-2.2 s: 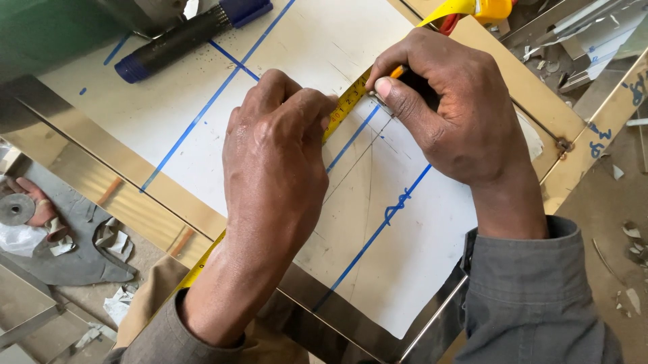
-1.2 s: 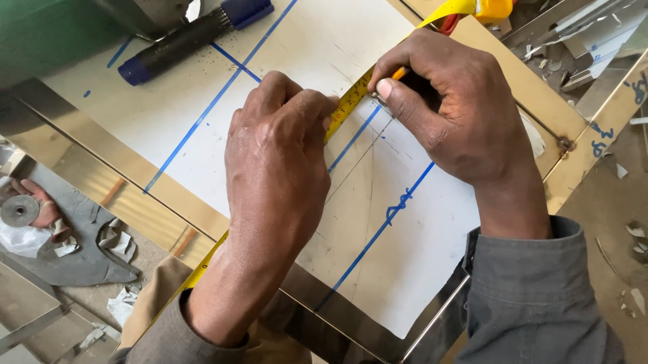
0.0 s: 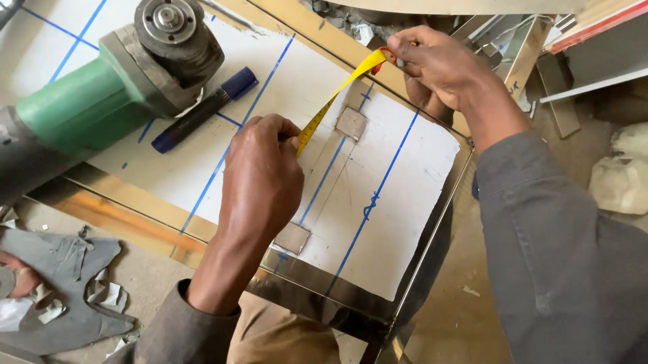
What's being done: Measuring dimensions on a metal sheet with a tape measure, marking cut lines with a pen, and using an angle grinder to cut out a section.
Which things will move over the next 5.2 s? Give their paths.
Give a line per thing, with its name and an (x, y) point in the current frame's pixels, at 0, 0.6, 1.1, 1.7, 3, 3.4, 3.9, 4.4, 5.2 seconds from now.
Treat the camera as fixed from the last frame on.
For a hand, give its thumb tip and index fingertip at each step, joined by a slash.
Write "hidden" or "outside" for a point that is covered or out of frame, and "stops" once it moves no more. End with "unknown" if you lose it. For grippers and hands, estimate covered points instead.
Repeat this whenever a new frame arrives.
yellow tape measure: (379, 59) (410, 12) outside outside outside outside stops
green angle grinder: (86, 109) (86, 109) (86, 109) (86, 109) (86, 109) (86, 109) (34, 93) outside outside
left hand: (293, 142)/(300, 144) (260, 78)/(263, 63) outside outside outside outside outside/(21, 15) unknown
right hand: (395, 47)/(390, 44) (413, 29)/(397, 2) outside outside outside outside unknown

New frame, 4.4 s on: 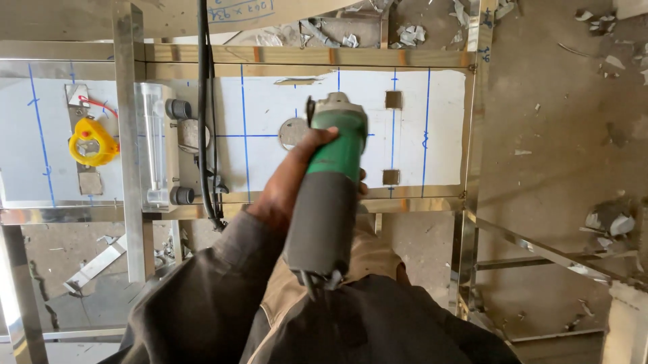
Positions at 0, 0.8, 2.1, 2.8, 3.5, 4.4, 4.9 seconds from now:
green angle grinder: (332, 172) (484, 187) (439, 144) (441, 144) (441, 134) (441, 128) (442, 129)
black marker with blue cap: (322, 137) (322, 137) (322, 137) (326, 126) (300, 100) stops
left hand: (337, 137)/(356, 161) (504, 272)/(451, 193) (376, 151)/(375, 124) (331, 108)/(322, 100) (307, 81)/(300, 74) stops

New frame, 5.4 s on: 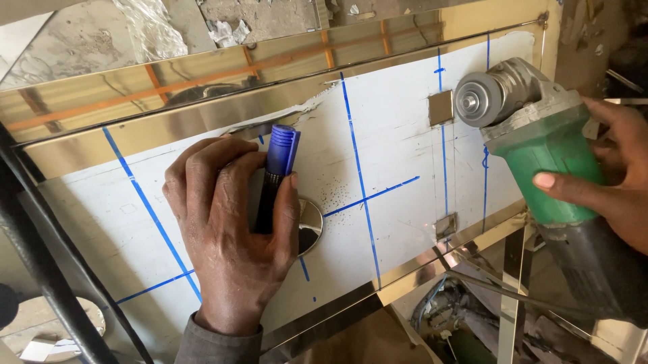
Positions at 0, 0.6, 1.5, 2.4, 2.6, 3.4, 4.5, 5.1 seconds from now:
green angle grinder: (557, 178) (555, 178) (554, 179) (552, 188) (552, 190) (555, 174) (555, 190) (558, 177)
black marker with blue cap: (273, 178) (272, 178) (266, 178) (266, 177) (266, 179) (264, 176) (266, 174) (260, 172)
left hand: (289, 177)/(268, 161) (286, 176)/(268, 161) (281, 176)/(262, 160) (282, 178)/(261, 162) (281, 177)/(261, 162) (279, 173)/(260, 158) (281, 172)/(262, 157) (275, 169)/(255, 157)
right hand: (545, 181)/(581, 97) (543, 178)/(580, 96) (541, 182)/(577, 100) (540, 192)/(568, 109) (541, 194)/(572, 111) (544, 177)/(580, 91) (543, 193)/(580, 109) (538, 181)/(564, 106)

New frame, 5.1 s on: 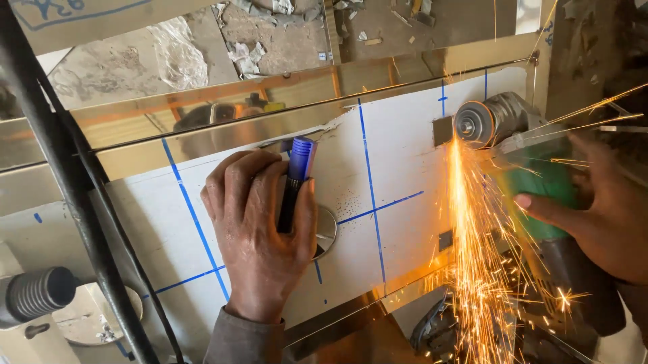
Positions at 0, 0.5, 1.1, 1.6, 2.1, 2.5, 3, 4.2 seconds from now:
right hand: (524, 200)/(545, 138) (527, 206)/(561, 131) (523, 204)/(568, 131) (527, 205)/(566, 132) (526, 205)/(564, 133) (523, 207)/(561, 133) (529, 206)/(568, 133) (530, 209)/(560, 137)

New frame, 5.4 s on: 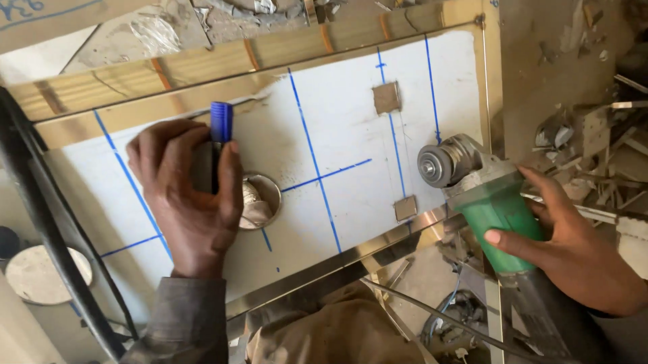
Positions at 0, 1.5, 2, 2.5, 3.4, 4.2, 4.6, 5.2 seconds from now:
green angle grinder: (503, 227) (491, 270) (490, 270) (487, 268) (477, 276) stops
black marker with blue cap: (220, 145) (218, 170) (215, 174) (213, 177) (201, 169) (193, 168) (193, 165) (190, 171)
left hand: (229, 143)/(211, 137) (231, 156)/(211, 161) unknown
right hand: (492, 223)/(523, 157) (480, 277)/(512, 222) (480, 276)/(510, 224) (475, 275)/(504, 222) (462, 278)/(487, 230) (462, 279)/(498, 231) (465, 284)/(498, 235) (463, 283)/(497, 238)

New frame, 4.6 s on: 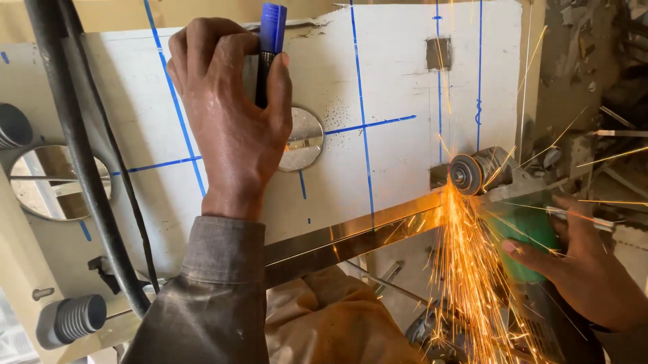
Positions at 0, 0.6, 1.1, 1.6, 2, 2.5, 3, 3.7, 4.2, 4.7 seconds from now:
left hand: (284, 55)/(265, 55) (282, 59)/(260, 60) (276, 57)/(254, 60) (275, 63)/(252, 60) (274, 59)/(250, 66) (273, 62)/(251, 67) (274, 64)/(253, 59) (274, 63)/(252, 66) (274, 61)/(253, 63) (275, 59)/(255, 58)
right hand: (511, 244)/(542, 200) (508, 244)/(542, 203) (507, 247)/(538, 197) (508, 248)/(544, 206) (509, 248)/(535, 212) (508, 248)/(535, 216) (510, 253)/(544, 211) (507, 250)/(539, 208) (506, 245)/(547, 198) (507, 248)/(544, 201)

